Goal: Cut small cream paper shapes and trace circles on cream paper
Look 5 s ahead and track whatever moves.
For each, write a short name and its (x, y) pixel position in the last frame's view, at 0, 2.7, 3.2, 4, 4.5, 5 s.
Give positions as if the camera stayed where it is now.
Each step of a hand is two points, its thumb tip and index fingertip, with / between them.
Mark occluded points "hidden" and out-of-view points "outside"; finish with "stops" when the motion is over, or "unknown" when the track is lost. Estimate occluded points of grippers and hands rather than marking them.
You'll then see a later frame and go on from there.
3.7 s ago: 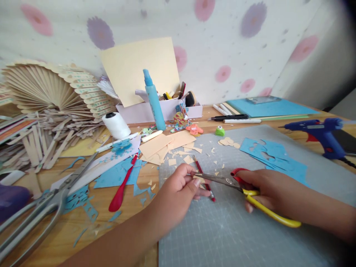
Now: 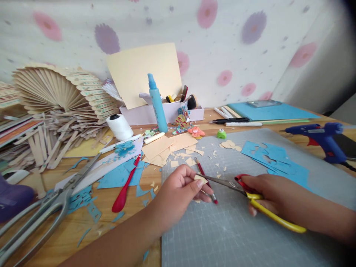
scissors with yellow and red handles: (249, 194) hidden (253, 197) (252, 197) (254, 196) (252, 186)
small round cream paper cutout: (200, 179) (201, 184) (202, 184) (202, 185) (200, 182) (192, 172)
left hand: (206, 178)/(197, 182) (206, 184)/(197, 189) (207, 186)/(200, 189) (207, 187)/(199, 190) (206, 183)/(200, 188) (198, 175)/(194, 175)

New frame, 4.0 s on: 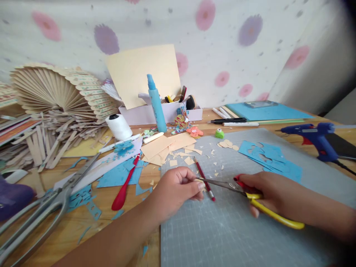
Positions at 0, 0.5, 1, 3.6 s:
scissors with yellow and red handles: (249, 194) (251, 194) (248, 184) (249, 192)
small round cream paper cutout: (200, 182) (198, 180) (190, 171) (197, 175)
left hand: (204, 184)/(197, 188) (204, 180)/(198, 186) (196, 173)/(193, 173) (203, 177)/(194, 182)
right hand: (248, 204)/(245, 203) (248, 207)/(244, 199) (241, 194)/(243, 193) (247, 201)/(246, 204)

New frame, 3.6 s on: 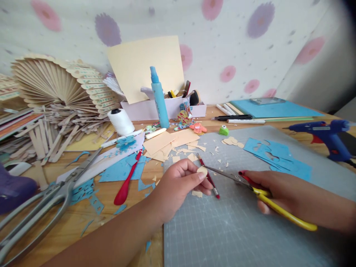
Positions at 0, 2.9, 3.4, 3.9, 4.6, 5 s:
scissors with yellow and red handles: (255, 190) (263, 199) (260, 198) (258, 197) (258, 177) (283, 147)
small round cream paper cutout: (202, 171) (207, 187) (206, 186) (207, 187) (199, 172) (199, 153)
left hand: (208, 173)/(198, 178) (209, 191)/(200, 192) (211, 192)/(199, 191) (211, 189)/(199, 190) (205, 174)/(200, 172) (199, 155)/(204, 149)
right hand: (253, 199)/(252, 202) (259, 210)/(252, 201) unknown

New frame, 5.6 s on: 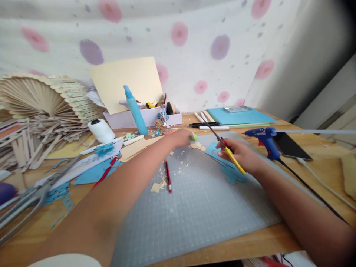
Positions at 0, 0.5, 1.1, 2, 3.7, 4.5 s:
scissors with yellow and red handles: (226, 150) (212, 167) (201, 169) (194, 185) hidden hidden
small square cream paper piece: (156, 188) (156, 188) (155, 188) (147, 174) (151, 179) (151, 181)
left hand: (194, 143)/(195, 140) (150, 195)/(151, 196) (153, 189)/(152, 191) (153, 175)/(150, 179) (156, 182)/(150, 183) (155, 185)/(149, 187)
right hand: (215, 152)/(219, 151) (199, 170)/(211, 167) (193, 173)/(203, 168) (185, 194)/(189, 189) unknown

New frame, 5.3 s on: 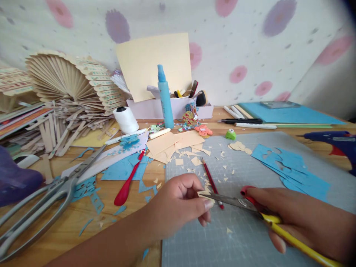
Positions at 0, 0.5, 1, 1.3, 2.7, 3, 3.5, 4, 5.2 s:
scissors with yellow and red handles: (264, 216) (267, 215) (265, 216) (265, 216) hidden (260, 207) (258, 207) (256, 203) (254, 205)
small square cream paper piece: (205, 196) (208, 199) (207, 197) (206, 197) (205, 189) (204, 187) (205, 188) (206, 189) (202, 187)
left hand: (218, 205)/(201, 202) (218, 208)/(206, 205) (216, 205)/(204, 204) (214, 205)/(203, 204) (210, 192)/(196, 196) (211, 193)/(196, 195) (211, 194)/(197, 195) (218, 192)/(198, 196) (214, 192)/(200, 194)
right hand: (256, 222)/(251, 225) (259, 239)/(251, 221) (261, 224)/(258, 225) (256, 220)/(259, 229) unknown

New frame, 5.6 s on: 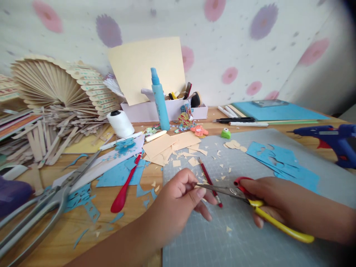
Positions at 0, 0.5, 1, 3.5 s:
scissors with yellow and red handles: (250, 201) (253, 202) (257, 205) (262, 205)
left hand: (212, 189)/(198, 193) (210, 189)/(200, 194) (208, 189)/(201, 193) (208, 198)/(201, 197)
right hand: (242, 210)/(250, 216) (253, 216)/(249, 214) (255, 218)/(247, 215) (260, 212)/(259, 217)

